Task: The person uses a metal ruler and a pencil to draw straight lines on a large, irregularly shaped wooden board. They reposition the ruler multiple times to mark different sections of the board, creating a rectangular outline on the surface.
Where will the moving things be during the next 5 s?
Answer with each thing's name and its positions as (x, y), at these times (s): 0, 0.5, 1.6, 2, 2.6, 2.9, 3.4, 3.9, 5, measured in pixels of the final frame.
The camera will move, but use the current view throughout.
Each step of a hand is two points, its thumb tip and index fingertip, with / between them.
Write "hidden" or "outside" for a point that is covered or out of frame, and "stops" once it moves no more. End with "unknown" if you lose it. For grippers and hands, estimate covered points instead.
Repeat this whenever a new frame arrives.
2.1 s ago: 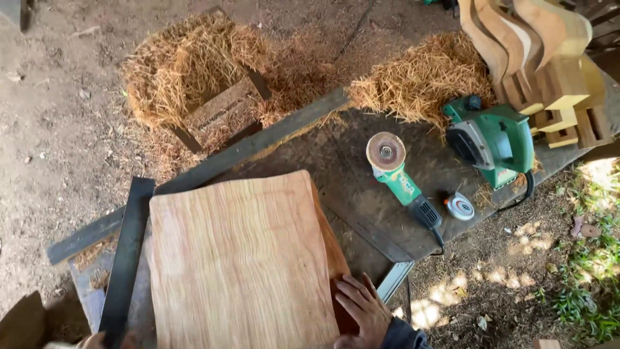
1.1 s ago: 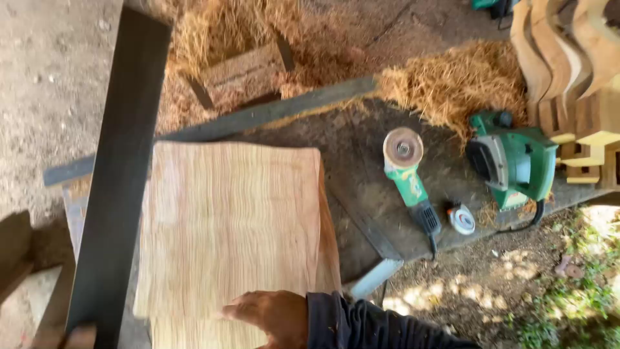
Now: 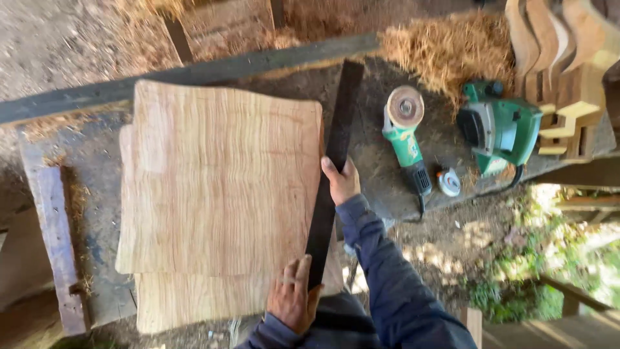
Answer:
large black metal framing square: (327, 194) (317, 190) (315, 180) (313, 182) (314, 181) (313, 180) (313, 180) (312, 182) (314, 173)
white pencil: (279, 247) (284, 277) (272, 272) (272, 270) (273, 269) (274, 268) (275, 269) (262, 272) (297, 133)
left hand: (319, 285)/(303, 253) (309, 289)/(309, 270) (297, 291)/(301, 278) (297, 289)/(302, 277) (297, 288)/(302, 275) (298, 288)/(302, 276) (297, 289)/(303, 276) (296, 288)/(298, 271) (302, 132)/(299, 124)
right hand: (325, 159)/(327, 161) (311, 147)/(326, 156) (308, 146)/(315, 152) (306, 147)/(321, 163) (306, 147)/(320, 162) (307, 147)/(316, 159) (306, 148)/(317, 161) (305, 149)/(323, 165) (309, 150)/(316, 151)

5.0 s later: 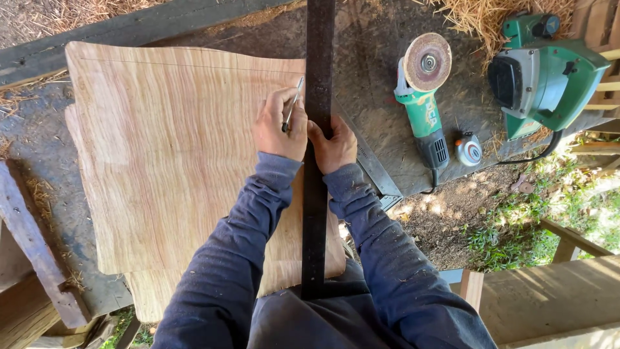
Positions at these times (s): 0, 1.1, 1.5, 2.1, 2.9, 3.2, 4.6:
large black metal framing square: (315, 150) (312, 163) (344, 162) (72, 251) outside outside (123, 211)
white pencil: (292, 105) (278, 228) (275, 261) outside outside hidden outside
left hand: (299, 103)/(294, 93) (288, 227)/(286, 221) (306, 290)/(288, 261) outside outside outside (83, 253)/(6, 222)
right hand: (308, 122)/(317, 122) (304, 119)/(329, 136) (339, 132)/(341, 141) (283, 267)/(300, 226) outside/(236, 316) (328, 346)/(295, 337) (339, 262)/(340, 246)

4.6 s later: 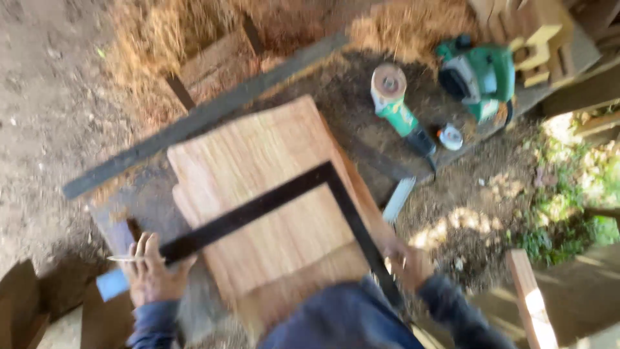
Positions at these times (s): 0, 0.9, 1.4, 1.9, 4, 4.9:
large black metal framing square: (218, 229) (202, 136) (199, 140) (192, 148) (224, 156) (200, 146)
white pencil: (126, 258) (127, 135) (152, 128) (154, 126) (165, 133) (158, 136)
left hand: (196, 260)/(154, 238) (174, 170)/(151, 144) (166, 146)/(159, 141) (162, 144)/(156, 139) (171, 147)/(167, 147) (169, 151)/(160, 150)
right hand: (389, 259)/(386, 247) (348, 197)/(362, 179) (349, 215)/(361, 206) (354, 226)/(361, 220) (366, 237)/(374, 232) (349, 213)/(356, 206)

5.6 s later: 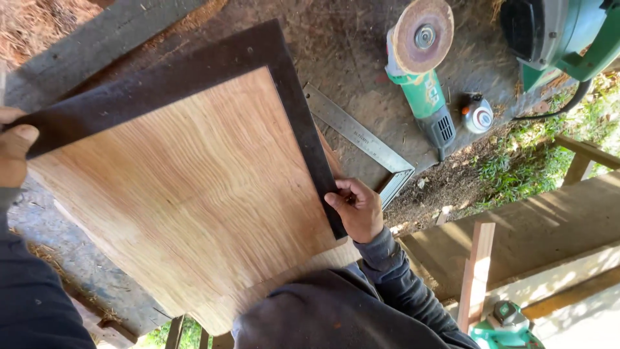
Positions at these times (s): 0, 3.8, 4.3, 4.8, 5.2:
large black metal framing square: (97, 111) (87, 120) (87, 124) (110, 149) (96, 131)
white pencil: (3, 87) outside outside outside outside
left hand: (33, 128)/(36, 132) (86, 143)/(14, 118) (83, 144)/(13, 123) (88, 149)/(17, 125) (89, 166)/(30, 148)

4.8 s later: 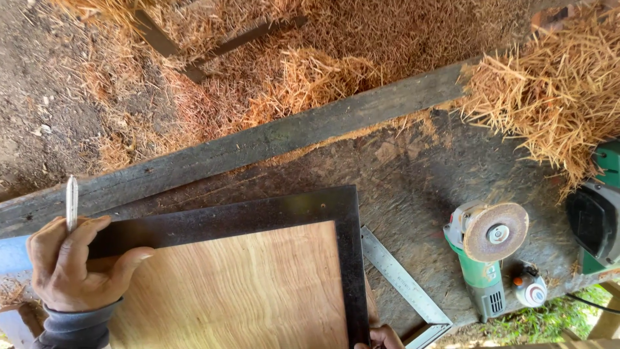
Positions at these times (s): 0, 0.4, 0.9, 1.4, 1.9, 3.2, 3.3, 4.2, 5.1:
large black metal framing square: (165, 230) (174, 250) (178, 321) (167, 329) (151, 312) (184, 194) (175, 206) (121, 184) (86, 222)
white pencil: (72, 207) (68, 217) (55, 227) (41, 239) (26, 252) outside outside outside outside
small silver try square: (412, 290) (412, 290) (412, 290) (412, 290) (412, 290) (412, 290) (412, 290) (412, 290) (427, 287)
left hand: (152, 251)/(103, 227) (144, 258)/(101, 239) (139, 276)/(127, 251) (134, 267)/(105, 237) (141, 259)/(75, 246) outside outside/(154, 339) (61, 330)/(26, 330) (6, 227)/outside
right hand: (359, 345)/(360, 339) (360, 344)/(371, 341) outside/(373, 348) outside/(376, 347) outside/(383, 335) (368, 320)/(383, 308) (366, 329)/(379, 315) (392, 317)/(403, 310) (414, 326)/(471, 344)

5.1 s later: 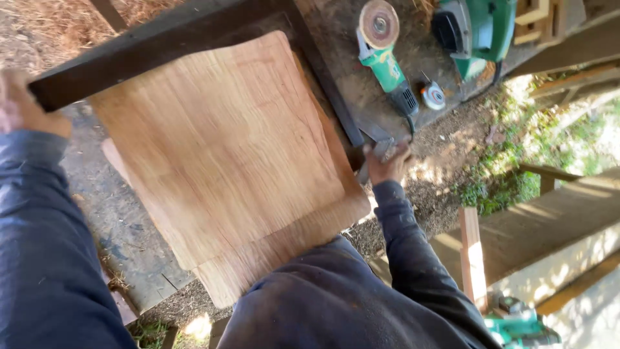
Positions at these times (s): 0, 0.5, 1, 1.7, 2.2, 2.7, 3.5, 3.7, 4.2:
large black metal framing square: (126, 60) (162, 61) (127, 71) stops
white pencil: (45, 95) (40, 74) (109, 268) (172, 286) (165, 292) (164, 287) (177, 279) stops
small silver try square: (373, 134) (426, 164) (325, 219) (290, 224) (286, 227) (295, 221) stops
left hand: (51, 115)/(31, 94) (80, 108)/(53, 82) (118, 272)/(128, 264) (200, 278)/(189, 279) (189, 278)/(182, 275) (171, 274)/(176, 267) (191, 268)/(187, 266) stops
right hand: (369, 146)/(408, 141) (442, 197)/(445, 199) (353, 219)/(354, 220) (328, 227)/(330, 224) (326, 229)/(329, 226) (326, 228)/(328, 225) stops

